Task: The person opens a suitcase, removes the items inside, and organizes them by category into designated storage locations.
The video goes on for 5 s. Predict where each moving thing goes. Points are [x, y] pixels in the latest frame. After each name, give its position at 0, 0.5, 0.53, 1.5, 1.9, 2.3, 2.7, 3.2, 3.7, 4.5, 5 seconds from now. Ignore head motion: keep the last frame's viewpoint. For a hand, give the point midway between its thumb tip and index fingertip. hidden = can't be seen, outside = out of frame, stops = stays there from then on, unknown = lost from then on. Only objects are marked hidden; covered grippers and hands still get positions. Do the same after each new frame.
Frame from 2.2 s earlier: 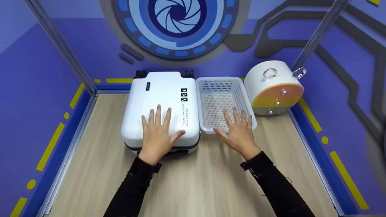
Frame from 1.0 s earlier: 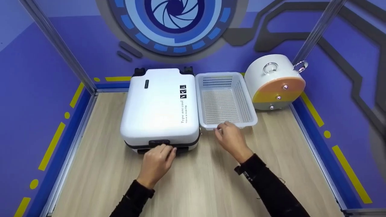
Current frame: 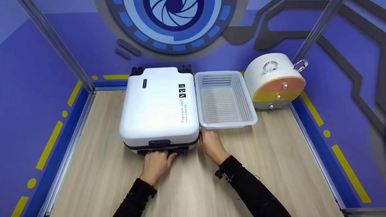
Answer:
white hard-shell suitcase: [160, 109] [158, 117] stops
left hand: [172, 161] [176, 168] [176, 169] [177, 169] [177, 168] [176, 168] [177, 165] [180, 162] [176, 161] [137, 171] [125, 170]
right hand: [202, 133] [206, 141] [206, 142] [201, 161] [191, 164] [184, 165] [189, 159] [191, 132] [184, 137] unknown

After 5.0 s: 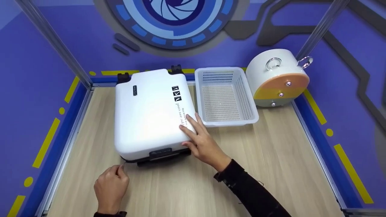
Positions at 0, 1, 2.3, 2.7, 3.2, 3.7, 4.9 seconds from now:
white hard-shell suitcase: [155, 115] [155, 116] [150, 117] [149, 117] [143, 117] [147, 116] [142, 112]
left hand: [123, 169] [118, 144] [118, 128] [133, 126] [131, 128] [106, 97] [109, 127]
right hand: [183, 137] [185, 136] [185, 129] [180, 127] [182, 118] [159, 141] [177, 125]

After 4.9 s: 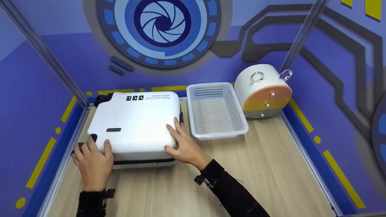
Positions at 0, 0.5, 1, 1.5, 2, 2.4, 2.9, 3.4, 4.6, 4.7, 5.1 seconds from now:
left hand: [103, 142] [156, 167] [159, 169] [134, 172] [100, 172] [93, 167] [87, 162] [93, 140] [112, 134] [113, 135] [119, 141]

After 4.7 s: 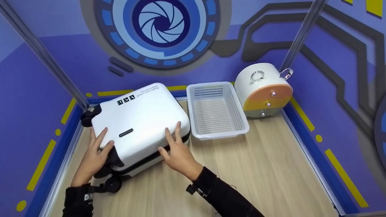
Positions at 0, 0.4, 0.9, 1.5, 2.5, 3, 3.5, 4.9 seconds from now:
left hand: [113, 136] [119, 143] [93, 120] [98, 125] [109, 149] [113, 152] stops
right hand: [165, 139] [171, 128] [144, 152] [147, 147] [164, 138] [166, 136] [178, 148] [172, 174]

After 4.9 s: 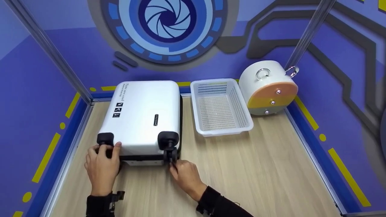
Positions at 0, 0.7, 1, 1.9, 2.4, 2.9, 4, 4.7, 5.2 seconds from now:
left hand: [119, 148] [119, 148] [119, 148] [118, 149] [141, 165] [147, 168] [119, 169] [101, 168] [102, 156]
right hand: [176, 170] [166, 171] [156, 172] [149, 165] [166, 133] stops

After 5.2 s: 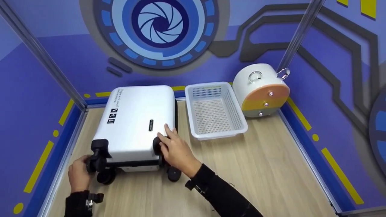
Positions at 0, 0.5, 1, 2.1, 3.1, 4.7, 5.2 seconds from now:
white hard-shell suitcase: [138, 125] [138, 125] [139, 124] [135, 121] [131, 120] [120, 130] [121, 132]
left hand: [96, 163] [92, 154] [118, 157] [134, 153] [118, 143] [74, 159] [76, 167]
right hand: [162, 140] [163, 140] [178, 138] [173, 137] [180, 149] [190, 152] [191, 153]

